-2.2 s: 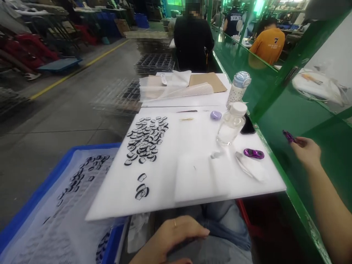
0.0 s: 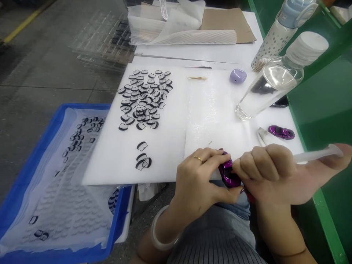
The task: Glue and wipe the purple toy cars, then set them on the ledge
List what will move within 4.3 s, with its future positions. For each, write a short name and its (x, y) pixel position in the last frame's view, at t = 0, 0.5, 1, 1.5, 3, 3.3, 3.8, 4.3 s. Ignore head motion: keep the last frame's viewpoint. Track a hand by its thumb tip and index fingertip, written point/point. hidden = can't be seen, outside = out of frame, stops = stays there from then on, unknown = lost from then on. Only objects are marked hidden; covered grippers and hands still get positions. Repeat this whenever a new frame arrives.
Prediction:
purple toy car: (228, 171) (229, 170) (232, 172) (232, 171) (228, 155) stops
glue syringe: (303, 157) (313, 189) (315, 197) outside (243, 113) stops
white wiping cloth: (266, 138) (266, 138) (266, 138) hidden (330, 134) (301, 50) (294, 106) (313, 47)
clear bottle with white cap: (276, 79) (276, 79) (276, 79) (276, 79) (276, 79) (273, 88) (337, 75) (274, 83)
black-edged toy windshield: hidden hidden hidden hidden (141, 166) (143, 171) (165, 170) (164, 166)
left hand: (238, 182)/(230, 156) (240, 183)/(231, 158) (246, 184)/(231, 157) (247, 189)/(231, 160) (154, 162)/(149, 156) (147, 164)/(148, 161) (161, 174)/(169, 168) (166, 167)/(169, 162)
right hand: outside/(287, 173) (280, 191)/(291, 197) (298, 189)/(301, 203) unknown

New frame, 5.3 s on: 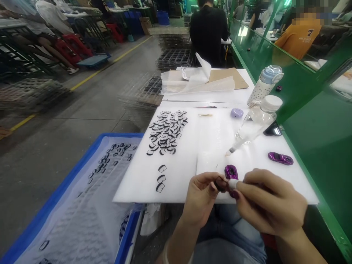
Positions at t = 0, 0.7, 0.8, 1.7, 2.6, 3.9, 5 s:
purple toy car: (232, 175) (232, 175) (232, 175) (232, 180) (230, 179) (347, 212) (347, 212)
purple toy car: (281, 158) (281, 158) (281, 158) (281, 158) (281, 158) (288, 156) (237, 190)
white wiping cloth: (233, 184) (224, 186) (236, 191) (249, 185) (241, 185) (263, 166) (263, 166)
black-edged toy windshield: (222, 184) (216, 185) (223, 186) (234, 180) hidden hidden hidden
left hand: (218, 186)/(220, 178) (220, 187)/(220, 178) (221, 187)/(221, 177) (230, 185)/(234, 176) (231, 189)/(234, 176) (237, 191)/(235, 175) (240, 200)/(239, 181)
right hand: (234, 186)/(229, 190) (231, 193)/(226, 196) (242, 191)/(237, 194) (242, 185)/(242, 185) (241, 191)/(236, 190) (293, 166)/(297, 150) unknown

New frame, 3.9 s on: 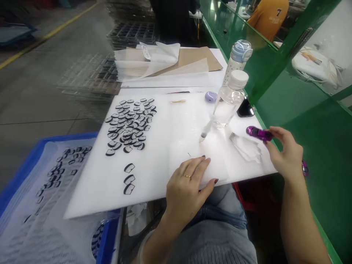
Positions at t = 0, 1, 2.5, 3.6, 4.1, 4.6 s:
purple toy car: (259, 133) (213, 173) stops
glue syringe: (209, 126) hidden hidden (257, 179) (223, 129) (223, 129)
left hand: (213, 174)/(209, 160) (216, 182)/(213, 164) (216, 181)/(213, 164) (220, 181)/(213, 167) (216, 184)/(212, 167) (214, 183)/(212, 168)

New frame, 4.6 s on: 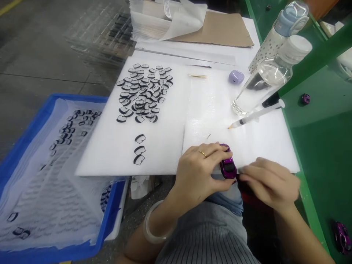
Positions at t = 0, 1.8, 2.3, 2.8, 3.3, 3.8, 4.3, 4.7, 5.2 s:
purple toy car: (227, 161) (226, 152) (226, 152) (226, 152) (226, 152) (226, 152) (229, 150) stops
white wiping cloth: hidden (305, 47) (236, 218) (238, 216) (216, 180) (256, 169) (245, 164) stops
clear bottle with white cap: (268, 78) (269, 85) stops
black-edged toy windshield: (139, 160) (128, 169) (232, 201) (228, 195) (211, 186) (222, 182) (229, 158) hidden hidden
left hand: (230, 172)/(232, 157) (141, 162)/(141, 160) (229, 205)/(230, 199) (226, 207)/(232, 192) (212, 192)/(217, 179) (222, 188)/(223, 175) (229, 163)/(234, 151) (223, 155)/(228, 146) (222, 155)/(227, 145)
right hand: (248, 168)/(247, 172) (321, 44)/(321, 39) (230, 213)/(226, 212) (252, 211)/(246, 199) (228, 186)/(220, 184) (261, 176)/(257, 173) (238, 158)/(235, 157) (235, 158)/(235, 158) (234, 158)/(236, 159)

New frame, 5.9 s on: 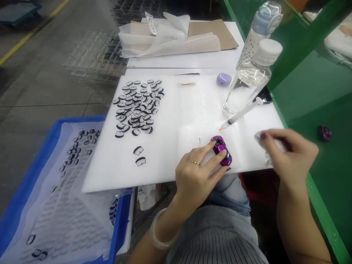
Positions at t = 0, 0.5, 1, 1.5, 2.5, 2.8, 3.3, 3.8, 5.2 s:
purple toy car: (222, 150) (249, 146) (316, 148) outside stops
purple toy car: (325, 133) (325, 133) (325, 133) (325, 133) outside outside (219, 163) (219, 162) (218, 160)
glue syringe: (241, 114) (241, 114) (241, 114) (241, 114) (241, 114) (241, 114) (240, 115) (240, 143) (283, 170)
left hand: (225, 162)/(224, 152) (235, 190)/(216, 142) (222, 163)/(221, 153) (220, 162)/(221, 152) (221, 162)/(221, 152) (225, 164)/(221, 150) (216, 169)/(219, 154) (217, 174)/(221, 149) (219, 171)/(220, 148)
right hand: (257, 138)/(257, 136) (225, 155)/(229, 134) (292, 119)/(288, 113) (257, 109)/(269, 95) (336, 164)/outside (324, 143)/(339, 132) (231, 127)/(235, 123) (304, 156)/(245, 158) (330, 179)/(272, 179)

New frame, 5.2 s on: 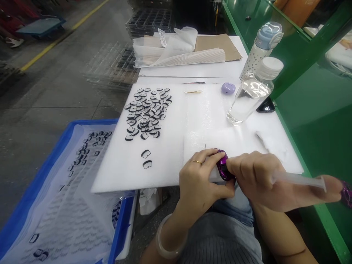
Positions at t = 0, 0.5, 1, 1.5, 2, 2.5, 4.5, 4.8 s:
purple toy car: (224, 166) (225, 166) (226, 166) (226, 173) (225, 167) (225, 166) (221, 160) (221, 160)
glue syringe: (286, 178) (287, 180) (306, 138) (242, 126) stops
white wiping cloth: (269, 144) (269, 144) (269, 144) (269, 144) (269, 144) (269, 144) (289, 152) (284, 163)
black-edged toy windshield: (147, 164) (147, 164) (147, 164) (147, 164) (147, 164) (147, 164) (148, 168) (182, 168)
thin metal pin: (205, 146) (205, 146) (205, 146) (204, 146) (247, 163) hidden (209, 147) (209, 147)
left hand: (224, 177)/(225, 154) (225, 177)/(226, 155) (225, 176)/(225, 155) (225, 176)/(221, 159) (228, 175)/(224, 156) (227, 175)/(224, 157) (147, 167)/(149, 169) (185, 170)/(184, 163)

